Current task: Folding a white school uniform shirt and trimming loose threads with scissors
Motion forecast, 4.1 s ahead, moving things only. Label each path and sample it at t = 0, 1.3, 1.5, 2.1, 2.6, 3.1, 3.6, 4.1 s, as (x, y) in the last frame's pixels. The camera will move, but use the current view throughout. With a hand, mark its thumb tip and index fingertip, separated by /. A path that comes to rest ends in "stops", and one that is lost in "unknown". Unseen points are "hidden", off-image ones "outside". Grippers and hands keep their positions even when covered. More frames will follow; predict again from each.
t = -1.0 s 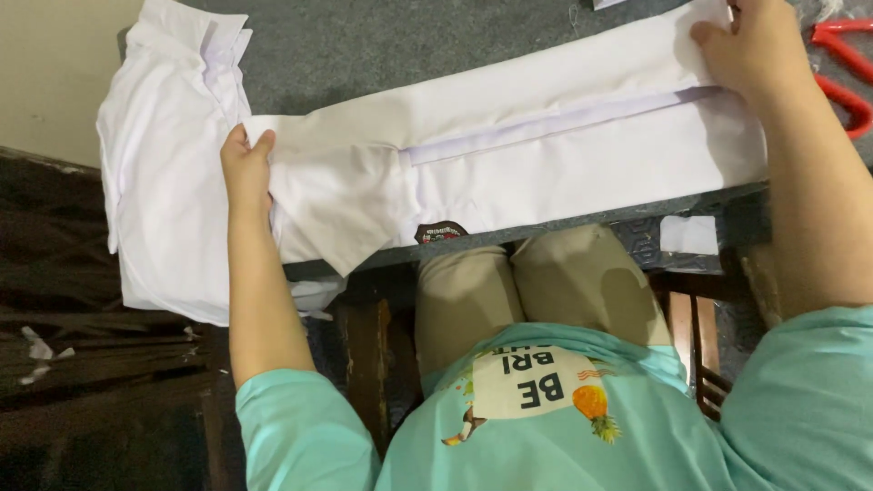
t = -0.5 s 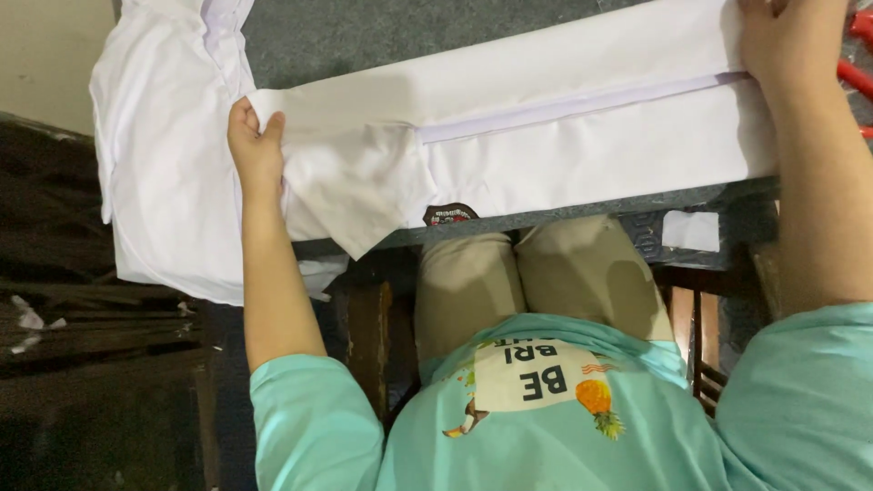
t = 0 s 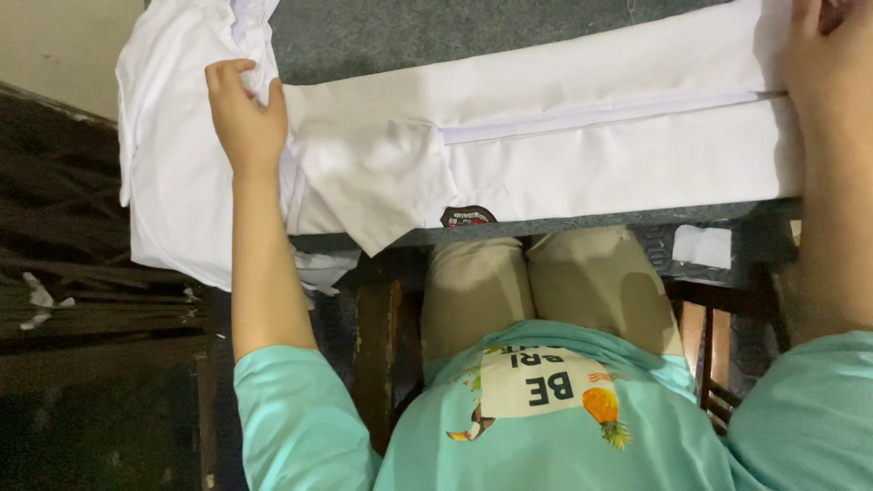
white school shirt with dark badge: (529, 130) (533, 124) (532, 127) (521, 123) (515, 129) (517, 133) (512, 137) (523, 139)
left hand: (278, 83)/(258, 70) (290, 78)/(267, 74) (299, 119)/(289, 140) (320, 159)/(304, 171) (308, 164)/(310, 163) (321, 184)/(321, 183) (271, 105)/(265, 119) unknown
right hand: outside/(817, 20) outside (803, 30)/(843, 31) (793, 67)/(802, 63) (804, 67)/(816, 47) (797, 77)/(812, 54) (810, 19)/(829, 10) outside

